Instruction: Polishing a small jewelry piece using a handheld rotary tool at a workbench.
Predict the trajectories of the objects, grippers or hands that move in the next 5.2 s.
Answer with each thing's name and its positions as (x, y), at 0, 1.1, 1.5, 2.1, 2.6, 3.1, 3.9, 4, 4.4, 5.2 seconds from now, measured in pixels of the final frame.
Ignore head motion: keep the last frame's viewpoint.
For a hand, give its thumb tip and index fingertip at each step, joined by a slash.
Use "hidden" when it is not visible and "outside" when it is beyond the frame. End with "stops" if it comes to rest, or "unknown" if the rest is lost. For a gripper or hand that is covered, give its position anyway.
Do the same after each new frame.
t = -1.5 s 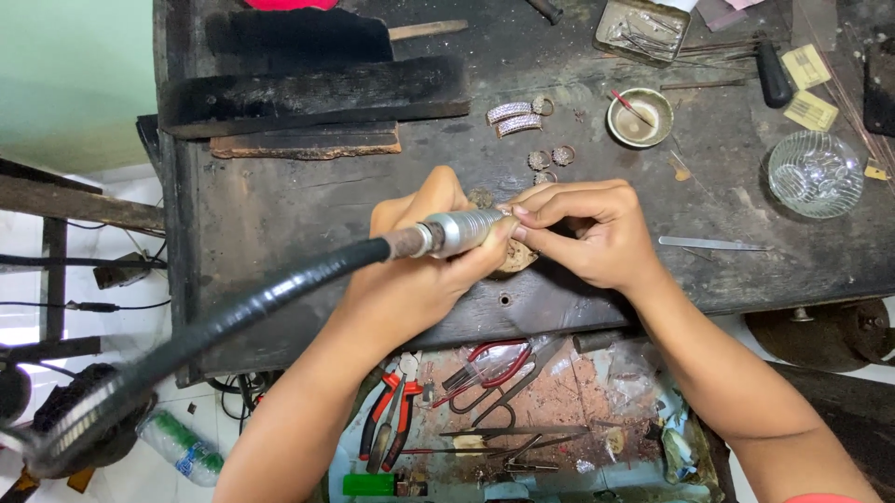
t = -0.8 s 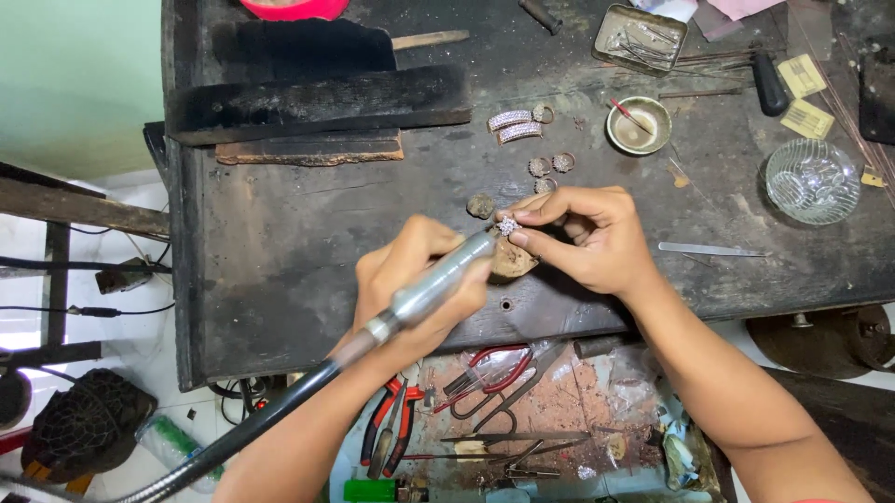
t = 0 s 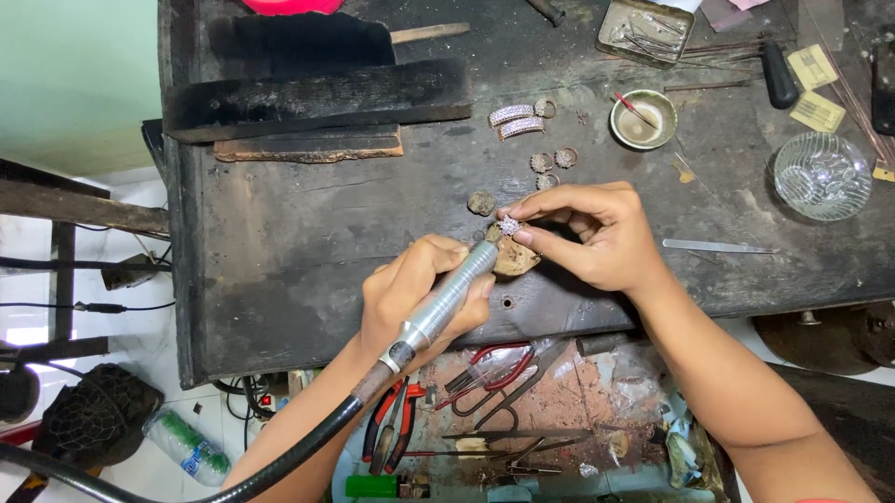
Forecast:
silver rotary tool handpiece with flexible shaft: (445, 299) (466, 313) (459, 291) (472, 294) (467, 322) (471, 322) (472, 301) (472, 291) (466, 267) (418, 289)
left hand: (487, 280)/(456, 268) (507, 281)/(479, 278) (500, 269)/(473, 266) (512, 258)/(479, 270) (512, 291)/(473, 289) (512, 290)/(478, 284) (504, 271)/(472, 279) (509, 266)/(474, 274) (511, 246)/(463, 266) (464, 259)/(433, 271)

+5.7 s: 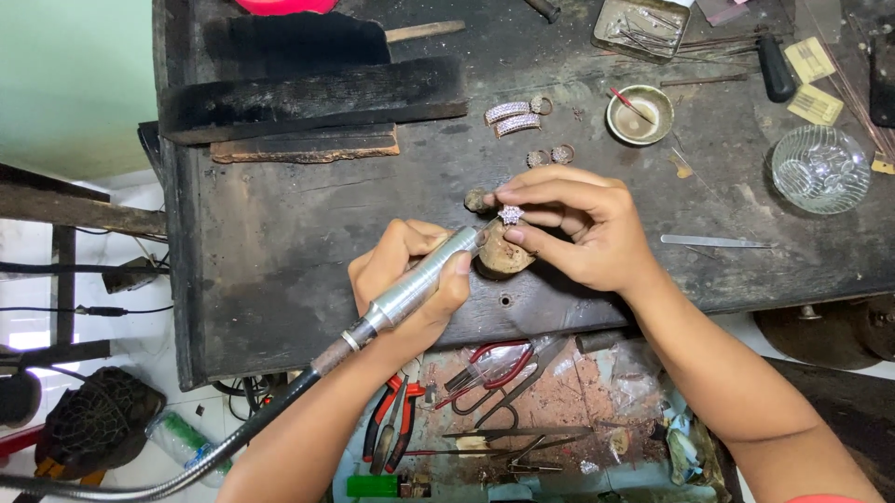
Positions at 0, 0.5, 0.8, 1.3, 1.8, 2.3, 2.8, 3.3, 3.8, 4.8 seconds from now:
silver rotary tool handpiece with flexible shaft: (418, 282) (422, 278) (421, 279) (421, 279) (443, 286) (478, 297) (468, 298) (433, 288) (439, 293) (461, 288)
left hand: (462, 248)/(432, 264) (470, 248)/(440, 264) (469, 251)/(442, 262) (470, 250)/(441, 263) (492, 254)/(456, 262) (509, 261)/(480, 280) (509, 260)/(479, 268) (481, 259)/(455, 261) (488, 270)/(457, 265) (497, 249)/(472, 266)
right hand: (501, 234)/(499, 197) (505, 232)/(509, 198) (509, 233)/(519, 221) (505, 230)/(518, 230) (504, 228)/(525, 239) (505, 226)/(525, 240) (506, 228)/(526, 239) (514, 231)/(519, 219) (511, 233)/(521, 225) (511, 232)/(524, 234)

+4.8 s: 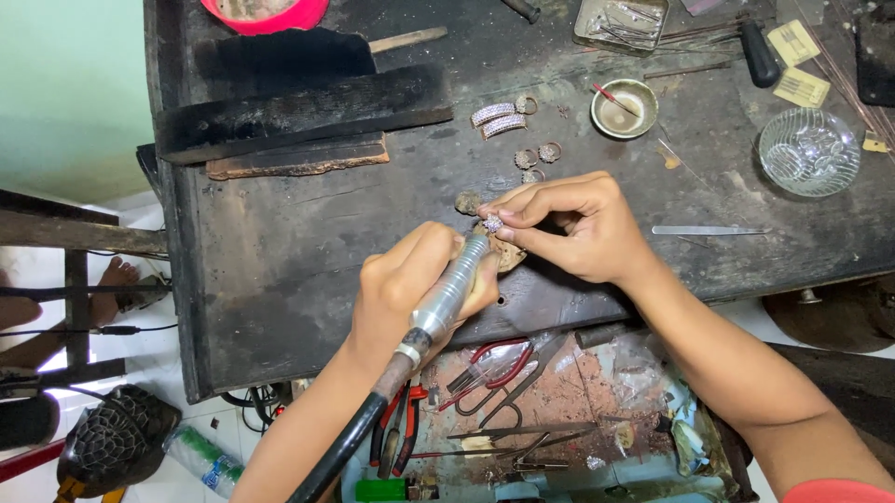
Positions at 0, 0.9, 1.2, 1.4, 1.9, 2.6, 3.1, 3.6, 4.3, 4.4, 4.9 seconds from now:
silver rotary tool handpiece with flexible shaft: (447, 291) (465, 288) (434, 313) (439, 318) (454, 316) (457, 316) (459, 316) (462, 309) (462, 277) (462, 273) (469, 317)
left hand: (480, 250)/(457, 268) (498, 250)/(466, 276) (478, 283)/(455, 280) (478, 275)/(455, 278) (485, 274)/(466, 278) (489, 273)/(470, 279) (489, 274)/(469, 281) (487, 266)/(471, 280) (495, 241)/(462, 268) (494, 239)/(460, 268) (492, 265)/(477, 283)
right hand: (496, 233)/(509, 234) (497, 229)/(509, 232) (497, 234)/(495, 211) stops

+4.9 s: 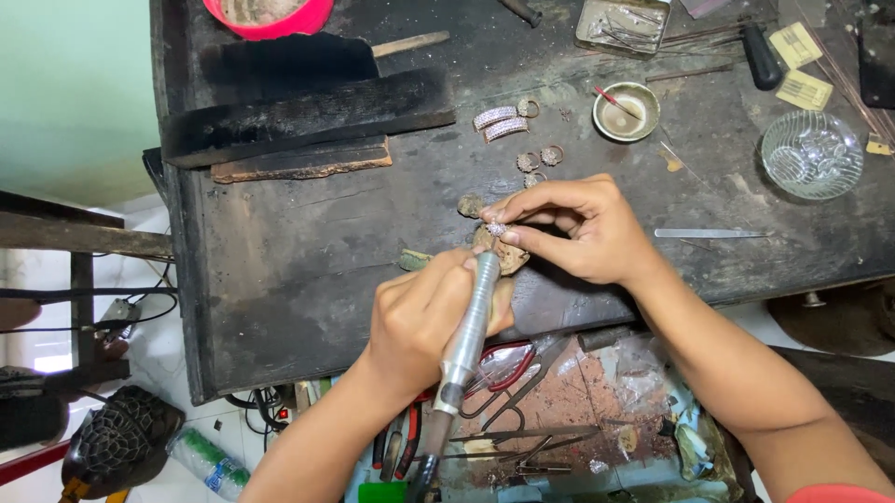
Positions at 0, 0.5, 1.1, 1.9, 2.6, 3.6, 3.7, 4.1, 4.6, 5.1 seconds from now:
silver rotary tool handpiece with flexible shaft: (468, 323) (435, 324) (442, 318) (447, 318) (454, 285) (425, 324) (432, 325) (434, 326) (414, 313) (422, 305)
ring with star-shaped stone cluster: (496, 229) (493, 228) (491, 222) (488, 226) (490, 229) (511, 230) (516, 240) (521, 260) (507, 225) (493, 229)
left hand: (492, 271)/(476, 289) (483, 293)/(455, 288) (480, 287)/(453, 283) (472, 273)/(459, 280) (480, 244)/(449, 280) (470, 298)/(448, 292) (472, 301)/(451, 296) (477, 301)/(452, 294) (461, 280)/(442, 282) (468, 277)/(443, 279)
right hand: (504, 232)/(500, 219) (497, 237)/(497, 220) (493, 234)/(500, 220) (490, 235)/(495, 222) (495, 236)/(501, 228) (511, 240)/(515, 212) (514, 250)/(516, 235) (521, 272)/(525, 252) (508, 228)/(509, 217) (500, 239)/(496, 216)

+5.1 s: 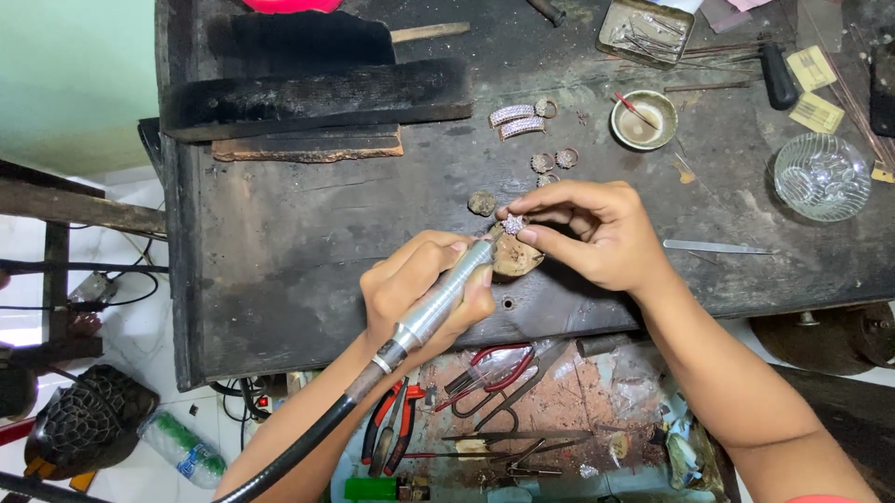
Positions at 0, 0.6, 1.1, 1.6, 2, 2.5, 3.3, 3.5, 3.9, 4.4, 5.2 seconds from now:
silver rotary tool handpiece with flexible shaft: (439, 296) (443, 296) (442, 298) (445, 292) (448, 273) (476, 269) (421, 275) (421, 271) (421, 273) (423, 272) (439, 267)
left hand: (489, 270)/(462, 271) (493, 271)/(466, 270) (490, 270)/(464, 270) (494, 263)/(466, 267) (502, 245)/(464, 258) (513, 233)/(469, 264) (480, 240)/(449, 260) (475, 234)/(450, 254) (475, 236)/(450, 257) (475, 234)/(449, 258) (492, 241)/(455, 252)

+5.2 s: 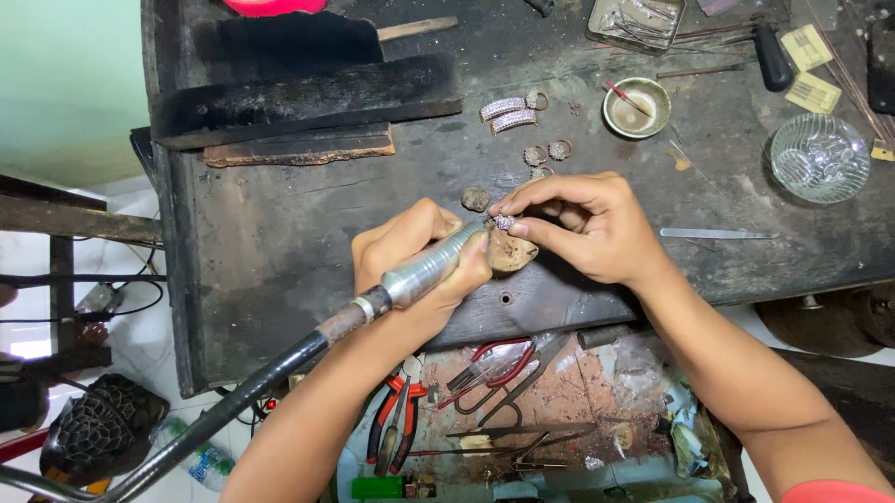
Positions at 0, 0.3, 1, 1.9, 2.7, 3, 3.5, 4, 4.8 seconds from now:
silver rotary tool handpiece with flexible shaft: (431, 265) (444, 256) (481, 271) (449, 309) (453, 298) (467, 286) (470, 267) (472, 278) (407, 261)
left hand: (483, 238)/(447, 251) (492, 227)/(451, 250) (503, 243)/(473, 256) (493, 269)/(469, 272) (497, 259)/(474, 274) (501, 243)/(472, 276) (504, 230)/(468, 265) (506, 238)/(472, 274) (462, 227)/(434, 250)

